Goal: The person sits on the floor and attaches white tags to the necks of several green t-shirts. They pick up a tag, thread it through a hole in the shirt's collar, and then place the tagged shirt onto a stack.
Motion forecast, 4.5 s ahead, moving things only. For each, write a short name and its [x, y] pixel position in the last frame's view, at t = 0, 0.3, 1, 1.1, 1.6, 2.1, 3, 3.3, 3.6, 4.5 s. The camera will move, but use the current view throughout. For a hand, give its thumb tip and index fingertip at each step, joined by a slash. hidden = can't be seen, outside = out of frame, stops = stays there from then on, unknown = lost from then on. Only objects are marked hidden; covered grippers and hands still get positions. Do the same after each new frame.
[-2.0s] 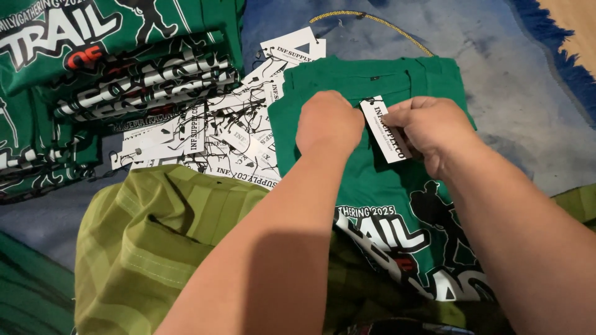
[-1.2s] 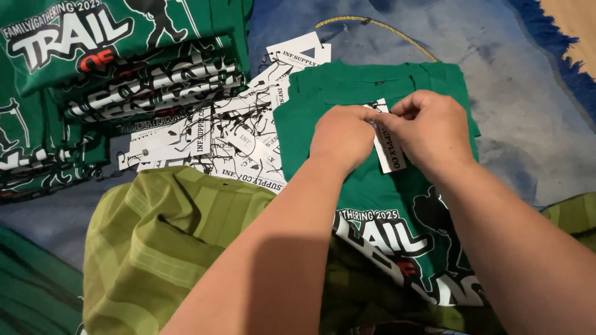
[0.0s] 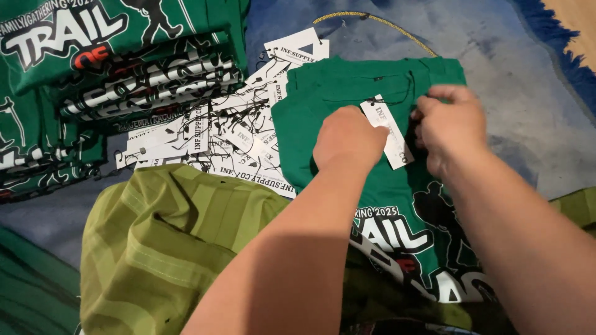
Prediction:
white hang tag: [387, 132] [386, 123] [375, 129] [374, 125] [367, 117] [370, 118] [376, 125] [372, 121] [377, 113] [375, 113]
left hand: [375, 132]/[358, 129] [392, 129]/[366, 136] [371, 122]/[367, 141] [361, 115]/[364, 124] [359, 111]/[356, 125] [361, 109]/[366, 126] [349, 134]/[352, 140] [346, 139]/[345, 151] [359, 148]/[347, 159] [359, 117]/[357, 125]
right hand: [425, 98]/[434, 90] [414, 117]/[391, 103] [402, 118]/[385, 106] [394, 121]/[383, 106] [389, 103]/[385, 104] [382, 95]/[377, 97] [374, 95]/[383, 106] [378, 99]/[386, 112] [377, 93]/[383, 107] [390, 124]/[391, 127]

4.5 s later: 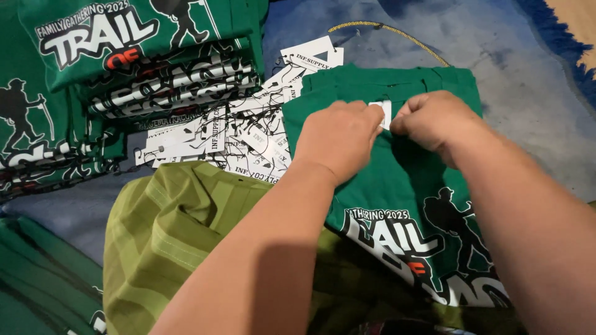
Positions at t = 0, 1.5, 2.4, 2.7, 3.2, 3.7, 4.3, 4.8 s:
green printed t-shirt: [400, 191] [404, 183] [404, 187] [395, 190] [204, 225] outside outside outside
white hang tag: [385, 115] [380, 117] [373, 120] [369, 118] [141, 140] outside outside outside
left hand: [369, 119]/[367, 127] [326, 125]/[307, 103] [312, 132]/[315, 139] [315, 146]/[318, 134] [27, 175]/[36, 164] outside outside outside
right hand: [398, 128]/[399, 131] [441, 116]/[453, 104] [466, 139]/[452, 131] [450, 146]/[435, 125] [211, 147]/[202, 101] outside outside/[46, 320] outside

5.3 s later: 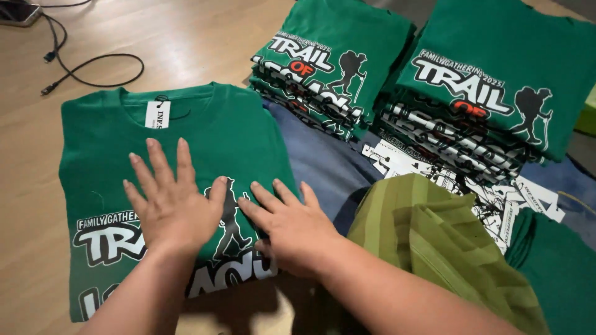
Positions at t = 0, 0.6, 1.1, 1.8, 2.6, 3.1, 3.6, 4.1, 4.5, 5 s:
green printed t-shirt: [559, 274] [559, 274] [559, 274] [559, 274] [559, 274] [559, 274] [559, 274] [559, 274] outside outside
white hang tag: hidden hidden hidden hidden [511, 287] [557, 305] outside outside outside outside
left hand: [220, 180]/[175, 144] [423, 176]/[414, 143] [474, 215]/[473, 216] [477, 210]/[471, 212] [508, 265]/[498, 263] [544, 278]/[523, 273] outside outside outside outside
right hand: [259, 247]/[245, 200] [443, 194]/[448, 173] [467, 232]/[474, 221] [472, 228]/[460, 226] outside outside outside outside/[590, 334] outside outside

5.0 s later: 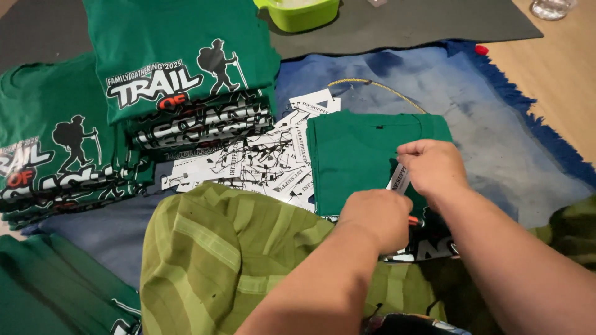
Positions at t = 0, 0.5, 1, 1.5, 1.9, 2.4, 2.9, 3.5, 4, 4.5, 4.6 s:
green printed t-shirt: [380, 179] [399, 233] [387, 226] stops
white hang tag: [399, 181] [411, 204] [406, 215] [403, 213] [408, 213] [407, 211] stops
left hand: [392, 223]/[395, 225] [414, 237]/[392, 231] [367, 170]/[368, 171] [370, 172]/[370, 175] [377, 159]/[378, 165] [373, 145]/[380, 148] [370, 144]/[375, 151] [377, 149]/[379, 146] [373, 148]/[378, 146] stops
right hand: [406, 160]/[400, 154] [403, 152]/[395, 147] [385, 164]/[381, 162] [380, 170]/[379, 171] [399, 159]/[397, 158] [394, 150]/[392, 150] [394, 154]/[390, 153] [392, 152]/[387, 149] [388, 153]/[386, 150] stops

